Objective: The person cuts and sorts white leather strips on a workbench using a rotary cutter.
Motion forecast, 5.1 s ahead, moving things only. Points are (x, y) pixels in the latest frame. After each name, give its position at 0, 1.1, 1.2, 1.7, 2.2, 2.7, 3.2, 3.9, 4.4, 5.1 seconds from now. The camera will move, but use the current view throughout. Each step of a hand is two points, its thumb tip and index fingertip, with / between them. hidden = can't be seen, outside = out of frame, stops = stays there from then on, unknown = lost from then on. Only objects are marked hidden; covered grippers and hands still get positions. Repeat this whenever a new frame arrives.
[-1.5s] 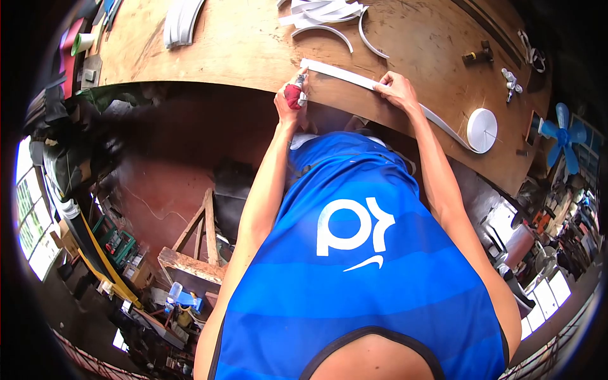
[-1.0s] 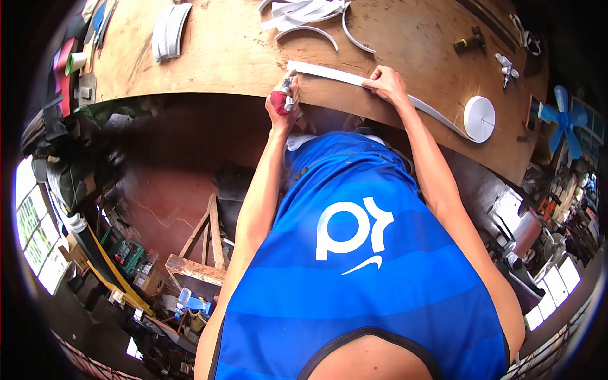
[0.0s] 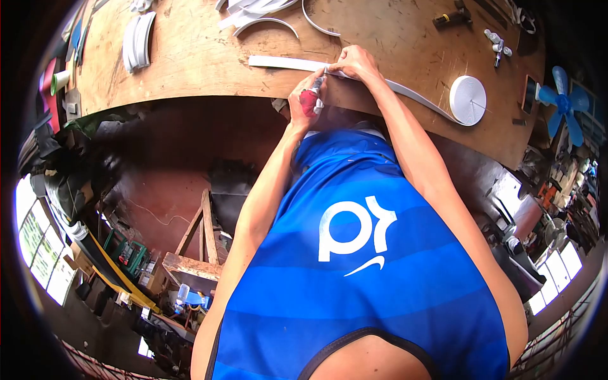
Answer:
red-handled cutter: (311, 95) (313, 98) (313, 99) (315, 99) (317, 97) (317, 94) (299, 107) (243, 86) (221, 103) (242, 91)
left hand: (324, 81)/(324, 70) (325, 81)/(325, 71) (326, 82)/(325, 71) (327, 85)/(325, 70) (328, 80)/(326, 68) (327, 85)/(325, 70) (314, 92)/(311, 85) (261, 68)/(260, 62) (234, 83)/(232, 76) (250, 77)/(246, 67)
right hand: (329, 70)/(345, 66) (328, 70)/(343, 66) (328, 70)/(343, 66) (328, 69)/(343, 66) (327, 69)/(342, 67) (327, 69)/(342, 66) (331, 69)/(343, 67) (363, 94)/(360, 87) (280, 64)/(281, 56) (282, 63)/(288, 57)

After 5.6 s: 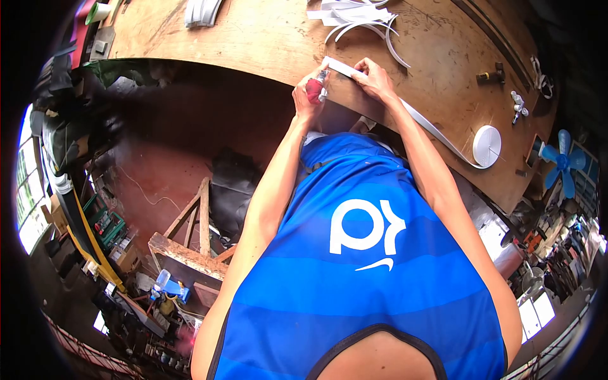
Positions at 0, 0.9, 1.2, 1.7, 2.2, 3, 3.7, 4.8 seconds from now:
red-handled cutter: (315, 86) (315, 87) (311, 87) (310, 89) (363, 106) (375, 112) (380, 110) (343, 73)
left hand: (329, 75)/(325, 65) (329, 75)/(325, 68) (329, 77)/(326, 68) (328, 76)/(326, 68) (381, 97)/(381, 88) (390, 102)/(391, 92) (392, 102)/(393, 90) (362, 72)/(355, 66)
right hand: (353, 74)/(358, 71) (388, 90)/(394, 93) (394, 94)/(401, 97) (393, 92)/(401, 95) (390, 93)/(399, 94) (390, 90)/(400, 95) (388, 89)/(398, 93) (397, 104)/(405, 100)

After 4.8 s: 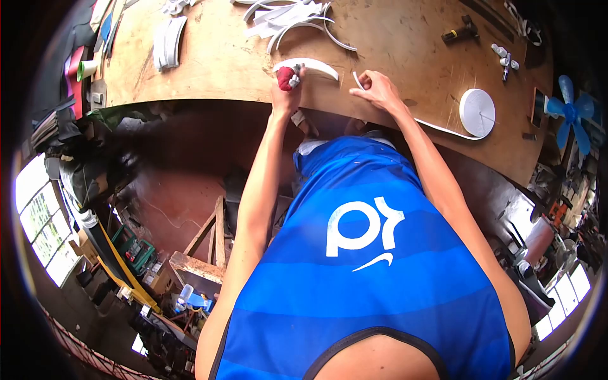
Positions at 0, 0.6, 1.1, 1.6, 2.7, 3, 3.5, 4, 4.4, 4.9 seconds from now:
red-handled cutter: (288, 77) (249, 105) (264, 97) (266, 96) (262, 97) (261, 98) (317, 105) (326, 105) (329, 106) (333, 107)
roll of white strip: (477, 113) (471, 111) (464, 112) (464, 111) (472, 112) (473, 113) (476, 113) stops
short white strip: (308, 63) (300, 23) stops
left hand: (304, 70)/(298, 67) (262, 85)/(262, 80) (272, 85)/(270, 78) (274, 83)/(271, 75) (274, 83)/(273, 77) (274, 84)/(274, 78) (333, 89)/(333, 80) (341, 90)/(339, 79) stops
right hand: (353, 91)/(363, 85) (324, 85)/(323, 82) (297, 72)/(306, 68) (299, 73)/(309, 69) (348, 80)/(360, 83) stops

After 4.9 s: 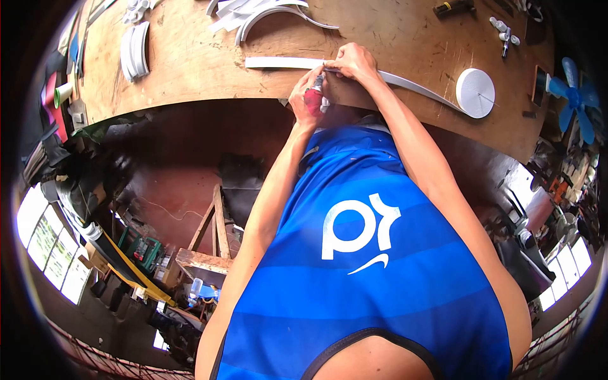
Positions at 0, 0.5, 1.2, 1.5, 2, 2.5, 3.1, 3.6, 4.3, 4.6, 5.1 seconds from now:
red-handled cutter: (314, 97) (312, 98) (284, 92) (245, 59) (223, 104) (236, 95) (236, 96) (237, 95) (236, 97) (235, 98) (268, 98)
roll of white strip: (475, 93) (476, 94) (475, 97) (475, 99) (465, 101) (457, 99) (456, 98) (457, 99) (466, 97) (468, 97) (472, 95)
short white strip: hidden (285, 64) (285, 64) (271, 20) stops
left hand: (326, 80)/(323, 66) (324, 79)/(322, 68) (303, 84)/(299, 81) (261, 41)/(259, 34) (235, 83)/(235, 77) (245, 81)/(244, 74) (243, 81)/(242, 73) (244, 81)/(243, 72) (247, 80)/(246, 73) (246, 80)/(246, 73) (285, 77)/(284, 69)
right hand: (325, 65)/(339, 68) (325, 64)/(339, 67) (327, 68)/(341, 68) (346, 87)/(349, 72) (303, 77)/(301, 73) (270, 63)/(276, 57) (271, 63)/(278, 57) (285, 63)/(299, 58) (327, 65)/(340, 65) stops

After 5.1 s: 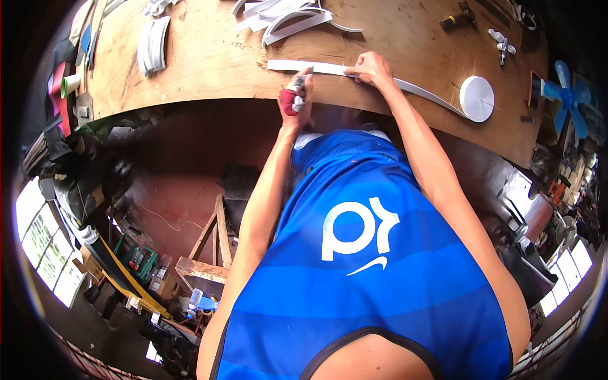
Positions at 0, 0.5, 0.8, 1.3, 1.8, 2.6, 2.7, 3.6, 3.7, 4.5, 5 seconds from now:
red-handled cutter: (291, 98) (324, 97) (327, 98) (334, 97) (334, 94) (329, 96) (326, 95) (255, 87) (245, 92) (260, 93) (259, 92)
left hand: (309, 78)/(307, 71) (340, 81)/(338, 71) (342, 83)/(341, 74) (345, 81)/(343, 71) (347, 82)/(344, 72) (342, 86)/(339, 77) (341, 84)/(337, 77) (273, 69)/(273, 65) (263, 73)/(262, 67) (270, 81)/(268, 73) (269, 78)/(267, 72)
right hand: (345, 72)/(358, 73) (345, 71)/(358, 71) (344, 72)/(358, 71) (343, 70)/(358, 71) (344, 71)/(358, 71) (345, 72)/(357, 73) (345, 71)/(359, 71) (364, 86)/(362, 81) (345, 81)/(343, 77) (294, 66)/(299, 61) (294, 65)/(300, 61)

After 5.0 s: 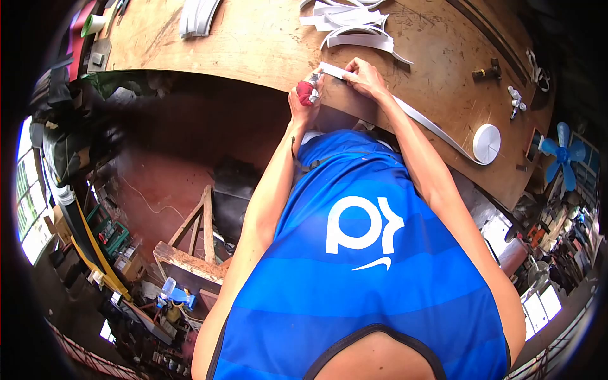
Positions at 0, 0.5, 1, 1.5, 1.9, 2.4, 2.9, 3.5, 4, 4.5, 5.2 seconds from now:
red-handled cutter: (307, 90) (307, 91) (303, 91) (305, 91) (313, 97) (368, 114) (370, 116) (376, 113) (373, 113) (353, 112) (402, 73)
left hand: (322, 80)/(318, 74) (322, 80)/(319, 73) (320, 79)/(320, 73) (321, 80)/(319, 73) (337, 82)/(336, 74) (386, 103)/(385, 95) (386, 105)/(385, 97) (389, 104)/(387, 94) (386, 106)/(385, 96) (374, 108)/(370, 103) (383, 93)/(375, 97)
right hand: (345, 75)/(349, 73) (379, 89)/(386, 90) (391, 95)/(399, 101) (391, 96)/(399, 100) (390, 95)/(398, 100) (387, 94)/(394, 98) (387, 94)/(394, 99) (386, 94)/(394, 100) (387, 94)/(393, 99) (390, 96)/(396, 101) (421, 95)/(423, 96)

